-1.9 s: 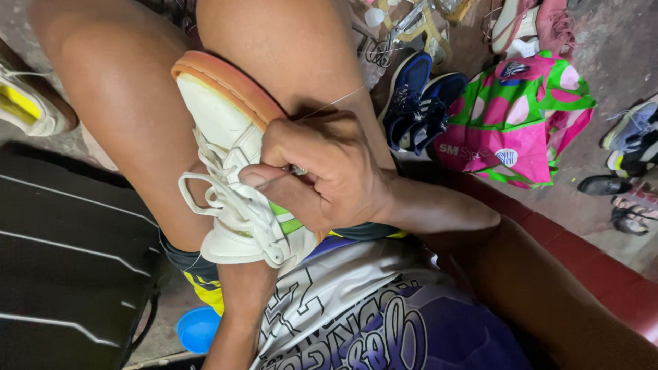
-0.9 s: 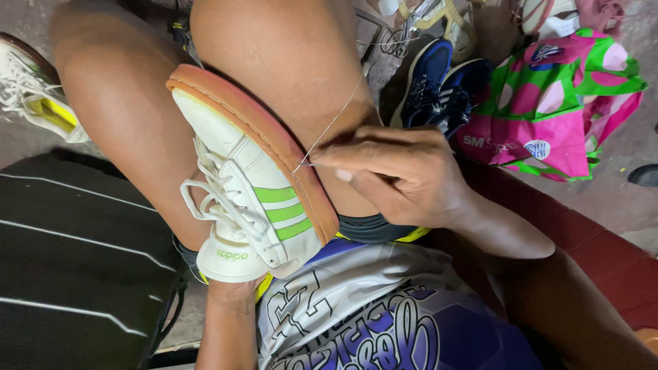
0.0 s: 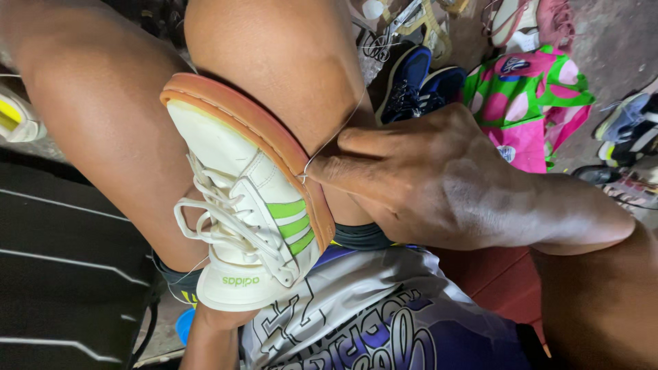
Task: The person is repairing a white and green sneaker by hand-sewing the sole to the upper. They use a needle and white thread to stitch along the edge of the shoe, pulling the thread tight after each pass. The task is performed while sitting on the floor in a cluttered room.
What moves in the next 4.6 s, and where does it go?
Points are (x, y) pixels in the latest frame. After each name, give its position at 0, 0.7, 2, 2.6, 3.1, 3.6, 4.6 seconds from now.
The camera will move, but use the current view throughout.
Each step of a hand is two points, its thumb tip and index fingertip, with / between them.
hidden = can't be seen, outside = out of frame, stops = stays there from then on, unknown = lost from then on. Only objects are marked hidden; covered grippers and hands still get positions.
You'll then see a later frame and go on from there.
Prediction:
white sneaker with green stripes: (250, 192) (255, 190) (267, 188) (286, 171) (259, 165) (253, 186) (248, 189)
sewing awl with wooden handle: (334, 170) (317, 168) hidden hidden (357, 170) (329, 184) hidden
white thread: (324, 147) (324, 147) (165, 290) (210, 265) (313, 158) (302, 168) (301, 172)
left hand: (275, 281)/(264, 242) (282, 277)/(288, 250) (109, 321)/(127, 317) (203, 276)/(194, 279) (262, 266)/(272, 267) (267, 235)/(264, 214) (281, 245)/(274, 220)
right hand: (375, 185)/(316, 166) (343, 178)/(316, 166) (331, 175)/(338, 168) (351, 156)/(360, 147) (331, 182)/(320, 172) (340, 190)/(323, 178) (328, 193)/(331, 165)

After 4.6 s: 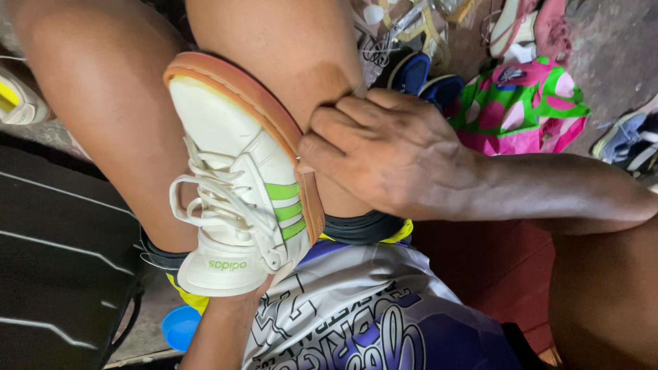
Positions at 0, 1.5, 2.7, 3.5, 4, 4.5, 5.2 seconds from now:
white sneaker with green stripes: (245, 177) (267, 162) (274, 177) (237, 192) (253, 173) (249, 180) (253, 188)
sewing awl with wooden handle: hidden (368, 166) (385, 153) (336, 178) (345, 160) (339, 160) (344, 167)
white thread: (298, 161) (322, 169) (312, 180) (318, 155) (322, 135) (310, 152) (317, 156)
left hand: (275, 235)/(269, 210) (286, 205)/(279, 138) (341, 199)/(259, 105) (231, 260)/(210, 264) (166, 299)/(169, 344) (227, 279)/(200, 272) (242, 258)/(222, 261)
right hand: (321, 173)/(325, 145) (351, 173)/(362, 161) (417, 139)/(397, 101) (283, 205)/(289, 114) (285, 191)/(295, 104) (282, 194)/(294, 123) (280, 193)/(292, 122)

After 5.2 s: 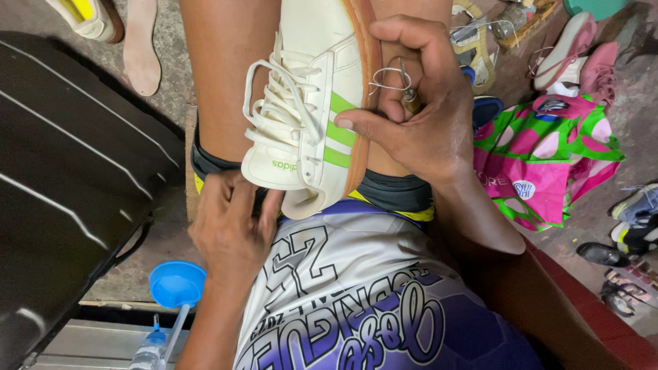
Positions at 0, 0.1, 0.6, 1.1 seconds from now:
white sneaker with green stripes: (317, 101) (316, 101) (319, 93) (311, 87)
sewing awl with wooden handle: (410, 100) (410, 99) (405, 96) (398, 80)
white thread: (390, 79) (388, 78) (377, 82) (370, 66)
left hand: (274, 184)/(256, 178) (270, 180)/(258, 171) (196, 229)/(192, 261) (292, 189)/(291, 177)
right hand: (337, 117)/(379, 38) (340, 118)/(380, 39) (338, 121)/(377, 42) (335, 108)/(374, 21)

